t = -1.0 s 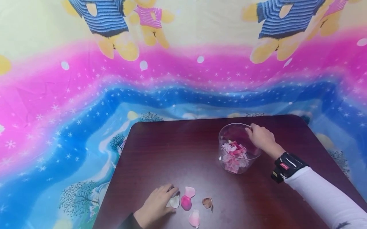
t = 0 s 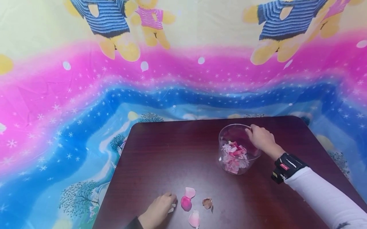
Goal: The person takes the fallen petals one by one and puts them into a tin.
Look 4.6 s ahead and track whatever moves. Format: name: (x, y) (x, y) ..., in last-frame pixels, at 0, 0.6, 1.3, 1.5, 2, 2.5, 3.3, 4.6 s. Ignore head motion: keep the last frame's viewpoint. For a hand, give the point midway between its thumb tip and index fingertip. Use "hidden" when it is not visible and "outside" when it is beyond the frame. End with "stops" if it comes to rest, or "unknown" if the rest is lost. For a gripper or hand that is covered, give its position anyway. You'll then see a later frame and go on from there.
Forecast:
white petal: (173, 207) (172, 198) (175, 180) (174, 175) (178, 166) (186, 158) (206, 150) hidden
left hand: (174, 206) (173, 198) (176, 178) (176, 172) (180, 164) (188, 156) (209, 148) (247, 148)

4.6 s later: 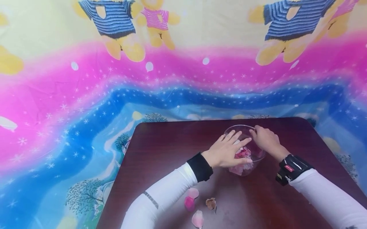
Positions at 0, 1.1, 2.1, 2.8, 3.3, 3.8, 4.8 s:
left hand: (252, 150) (235, 153) (212, 164) (203, 181) (202, 189) (200, 195) (197, 191)

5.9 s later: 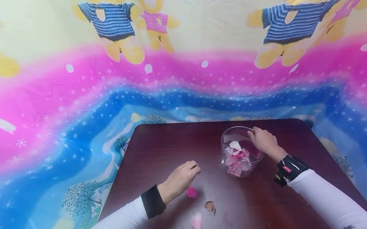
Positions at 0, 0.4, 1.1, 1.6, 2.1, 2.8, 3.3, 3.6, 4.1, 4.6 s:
left hand: (199, 173) (204, 168) (221, 161) (236, 155) (247, 156) unknown

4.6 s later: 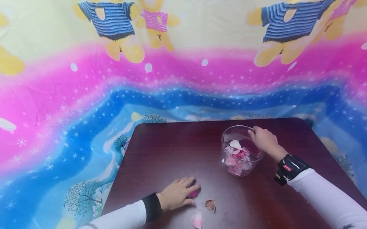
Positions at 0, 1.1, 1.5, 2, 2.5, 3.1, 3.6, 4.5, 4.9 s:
deep pink petal: (193, 193) hidden hidden (207, 169) (224, 159) (242, 148) (243, 164) stops
left hand: (199, 195) (190, 198) (196, 185) (209, 169) (230, 156) (248, 147) unknown

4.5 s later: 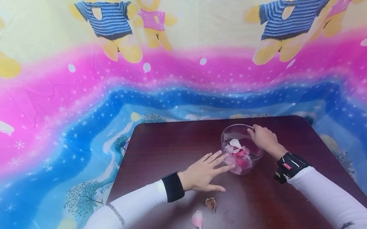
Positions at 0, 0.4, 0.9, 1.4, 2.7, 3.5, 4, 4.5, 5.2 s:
withered brown petal: (210, 203) (210, 203) hidden hidden (234, 164) hidden hidden (240, 168) (240, 168)
left hand: (230, 179) (224, 204) (217, 213) (210, 212) (240, 162) (252, 160) unknown

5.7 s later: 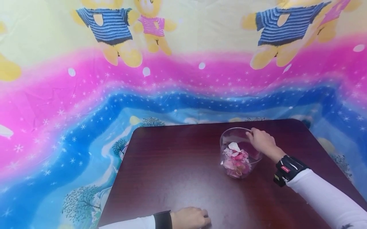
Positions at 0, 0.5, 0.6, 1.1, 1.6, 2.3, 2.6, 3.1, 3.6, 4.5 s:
left hand: outside outside outside (212, 211) (233, 187) (243, 148) (251, 156) (246, 163) unknown
right hand: (250, 136) (250, 136) (250, 136) (250, 136) (250, 136) (250, 136) (250, 136) (250, 135) (250, 136) (245, 125)

